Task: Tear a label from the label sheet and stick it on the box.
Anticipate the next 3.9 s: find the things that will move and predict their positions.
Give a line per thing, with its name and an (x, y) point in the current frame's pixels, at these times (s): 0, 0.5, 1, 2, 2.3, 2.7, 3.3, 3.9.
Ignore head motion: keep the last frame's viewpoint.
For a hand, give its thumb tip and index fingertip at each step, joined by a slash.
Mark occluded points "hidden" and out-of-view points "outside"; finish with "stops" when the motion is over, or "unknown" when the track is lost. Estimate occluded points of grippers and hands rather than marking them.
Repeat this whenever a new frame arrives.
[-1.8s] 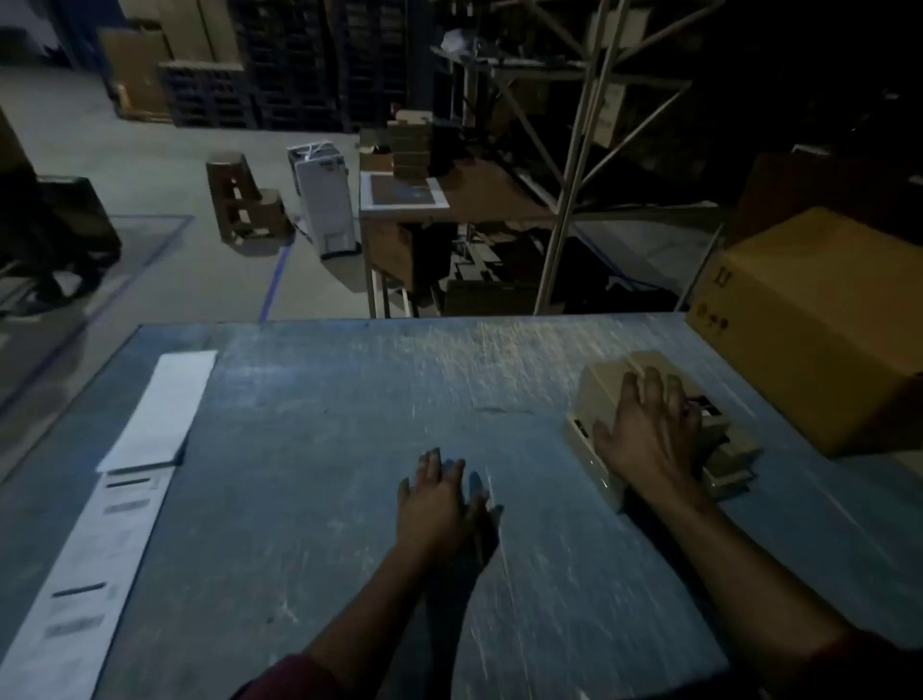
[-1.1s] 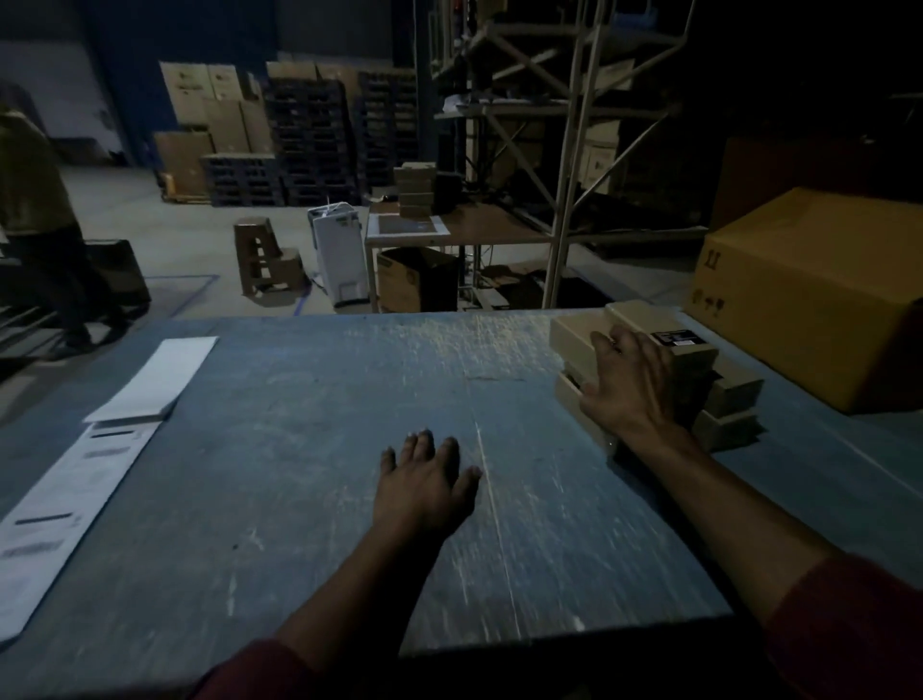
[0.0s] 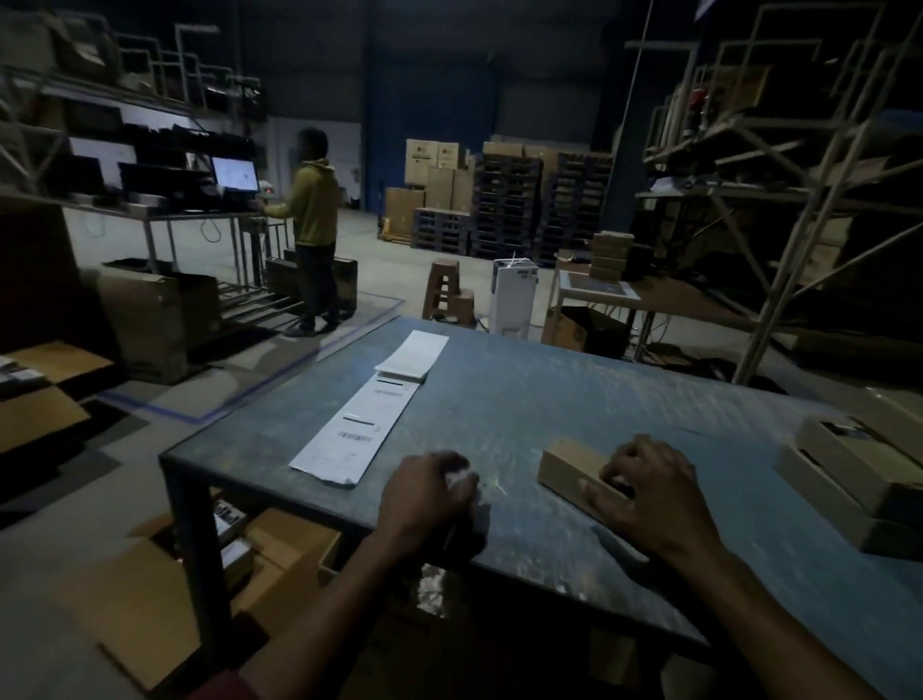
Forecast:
small brown cardboard box with black sticker: (591, 481) (612, 492) stops
long white label sheet strip: (376, 404) (427, 429) (437, 454) (444, 443) (444, 443) (455, 435) stops
white barcode shipping label: (346, 447) (346, 447) (441, 524) (453, 503) (452, 502) (473, 486) (482, 496) (482, 499)
left hand: (478, 474)/(466, 470) (469, 472)/(446, 471) (419, 497)/(415, 479) (480, 566)/(486, 528) (473, 559)/(477, 537) (501, 543)/(495, 517) (513, 519)/(509, 501) (517, 515)/(505, 510)
right hand: (587, 487)/(605, 488) (469, 461)/(463, 453) (468, 493)/(471, 488) (492, 530)/(513, 521) (503, 520)/(510, 538) (511, 503)/(517, 489) (526, 520)/(540, 475) (516, 519)/(535, 474)

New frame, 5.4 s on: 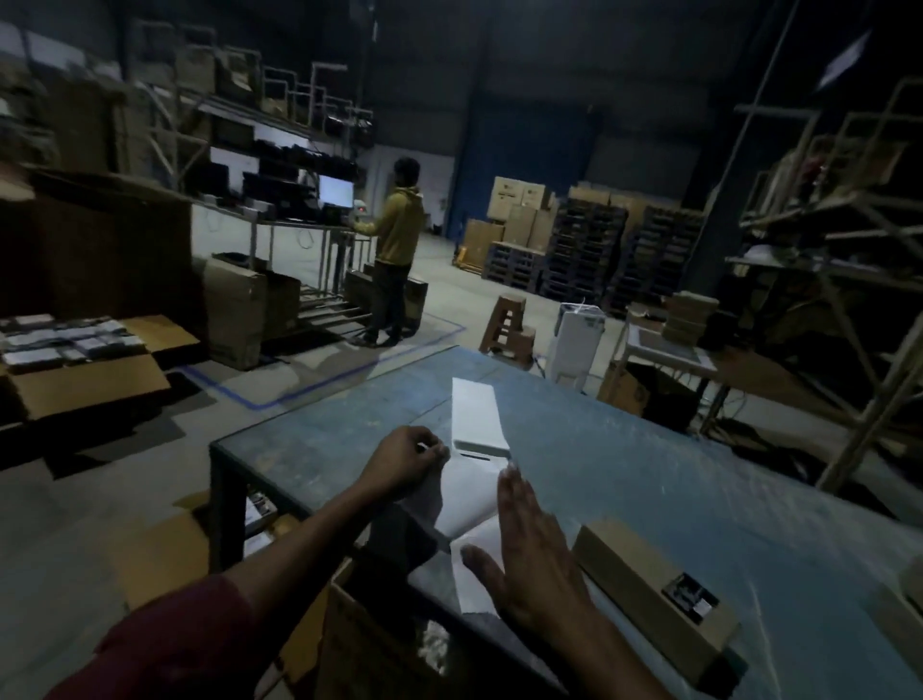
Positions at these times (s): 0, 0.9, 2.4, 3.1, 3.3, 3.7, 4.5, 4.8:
long white label sheet strip: (477, 469) (468, 513) (470, 487) stops
white barcode shipping label: (454, 491) (427, 409) (756, 610) (718, 618) (716, 618) (708, 617) (700, 608) (700, 610)
left hand: (445, 448)/(442, 459) (438, 370)/(438, 379) (689, 643)/(665, 571) (668, 542)/(645, 567) (664, 558)/(640, 573) (650, 563)/(637, 568) (654, 557)/(646, 555) (655, 560)/(644, 564)
right hand: (470, 544)/(509, 472) (497, 504)/(500, 493) (779, 633)/(792, 601) (741, 637)/(750, 605) (734, 634)/(741, 602) (733, 629)/(747, 627) (717, 618)/(742, 611) (724, 612)/(755, 605)

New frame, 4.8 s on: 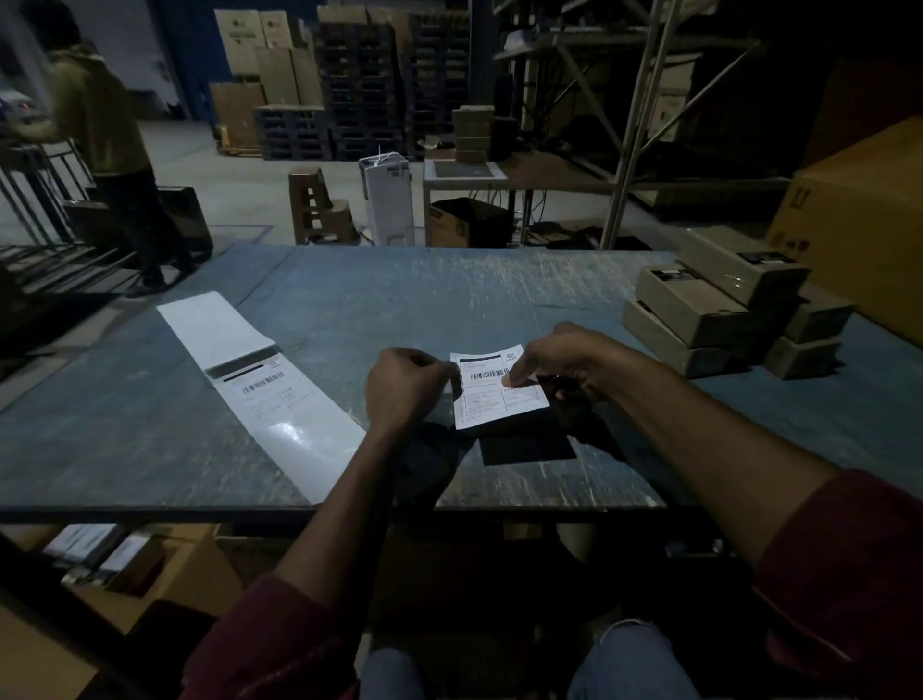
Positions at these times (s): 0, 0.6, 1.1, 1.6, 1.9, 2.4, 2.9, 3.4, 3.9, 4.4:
small brown cardboard box with black sticker: (459, 402) (459, 402) (459, 402) (459, 402) (459, 402) (544, 378) (523, 364) (518, 365) (511, 377) (491, 385)
white barcode shipping label: (496, 387) (497, 385) (496, 387) (496, 393) (495, 395) (501, 387) (464, 378) (458, 387) (453, 407) (446, 421)
left hand: (455, 366)/(449, 374) (469, 377)/(461, 384) (468, 374)/(456, 385) (466, 373)/(453, 385) (469, 368)/(454, 388) (476, 378)/(465, 399) (479, 355)/(473, 343) (463, 355)/(456, 324) (468, 365)/(431, 316) (441, 391)/(431, 325)
right hand: (509, 379)/(532, 361) (510, 385)/(529, 374) (509, 390)/(527, 380) (508, 399)/(537, 394) (532, 432)/(565, 404) (567, 406)/(539, 324) (528, 408)/(518, 328) (489, 383)/(494, 316) (475, 377)/(516, 264) (469, 387)/(518, 268)

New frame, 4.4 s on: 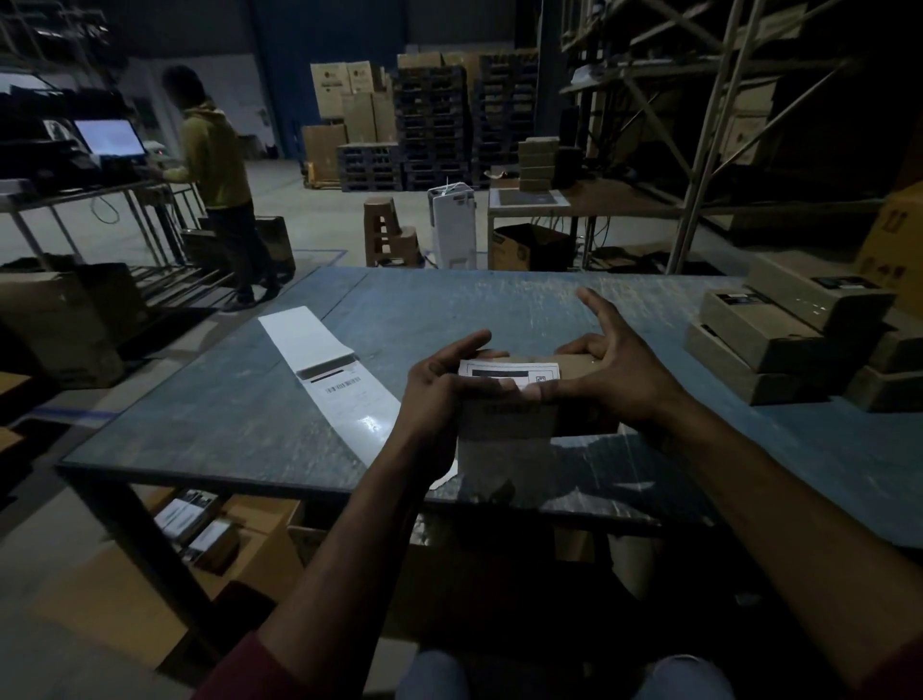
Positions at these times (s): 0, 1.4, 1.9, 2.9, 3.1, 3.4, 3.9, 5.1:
small brown cardboard box with black sticker: (548, 395) (563, 436) (548, 410) (538, 414) (543, 418) (543, 423) (533, 421) (525, 403)
white barcode shipping label: (506, 423) (504, 443) (507, 403) (527, 392) (531, 407) (519, 417) (512, 416) (500, 397)
left hand: (503, 395)/(495, 337) (486, 335)/(501, 378) (476, 316)/(493, 381) (496, 429)/(500, 362) (499, 432)/(504, 371) (496, 433)/(503, 382) (491, 439)/(499, 364) (497, 435)/(493, 396)
right hand: (529, 391)/(578, 287) (523, 410)/(526, 338) (574, 452)/(524, 357) (577, 459)/(531, 375) (576, 469)/(529, 379) (576, 462)/(531, 381) (557, 455)/(523, 370) (578, 457)/(541, 433)

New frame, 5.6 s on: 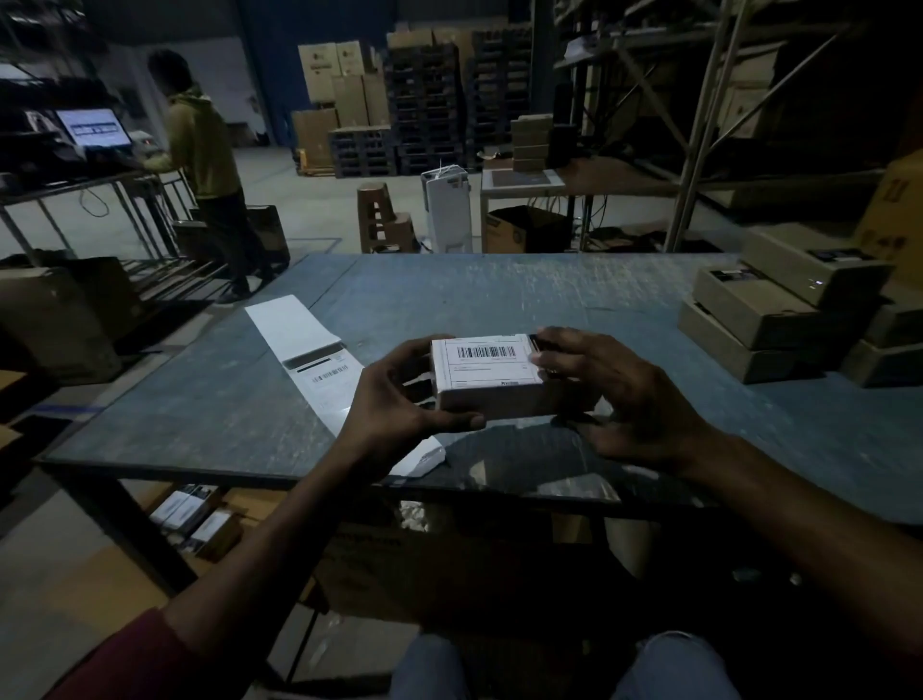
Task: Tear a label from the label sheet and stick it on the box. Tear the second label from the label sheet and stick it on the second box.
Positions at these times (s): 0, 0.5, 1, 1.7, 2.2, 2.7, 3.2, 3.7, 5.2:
small brown cardboard box with black sticker: (512, 375) (487, 368) (397, 274) (379, 302) (387, 302) stops
long white label sheet strip: (329, 381) (329, 381) (329, 381) (329, 381) (329, 381) (329, 381) (329, 381) (329, 381) (379, 442)
white barcode shipping label: (486, 364) (466, 362) (388, 268) (364, 293) stops
small brown cardboard box with black sticker: (754, 307) (754, 307) (754, 307) (754, 307) (754, 307) (739, 306) (743, 309) (596, 363) (577, 391)
left hand: (476, 428)/(453, 350) (440, 416)/(427, 314) (311, 355)/(305, 348) (299, 360)/(300, 360) (387, 342)/(384, 336) (609, 410)/(577, 419) (613, 411)/(581, 417) (607, 411)/(565, 345) (344, 403)/(343, 391)
right hand: (557, 418)/(537, 348) (519, 404)/(495, 327) (404, 304)/(413, 263) (377, 303)/(391, 277) (536, 343)/(544, 316) (740, 338)/(775, 322) (748, 325)/(774, 323) (579, 369)/(614, 364) (384, 422)/(370, 391)

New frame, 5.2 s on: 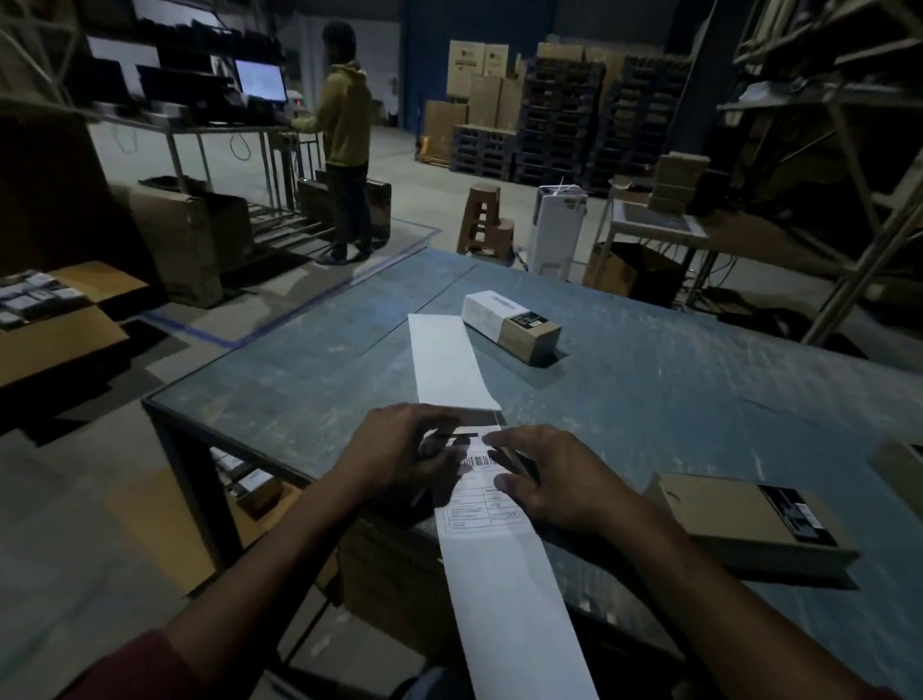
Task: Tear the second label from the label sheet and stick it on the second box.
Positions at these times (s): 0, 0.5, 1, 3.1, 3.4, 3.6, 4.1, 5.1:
long white label sheet strip: (483, 498) (469, 523) (465, 521) hidden (482, 509) (476, 495) stops
left hand: (464, 447)/(457, 424) (442, 453)/(445, 438) (442, 483)/(451, 475) unknown
right hand: (497, 479)/(486, 433) (481, 548)/(472, 487) (473, 574)/(459, 511) unknown

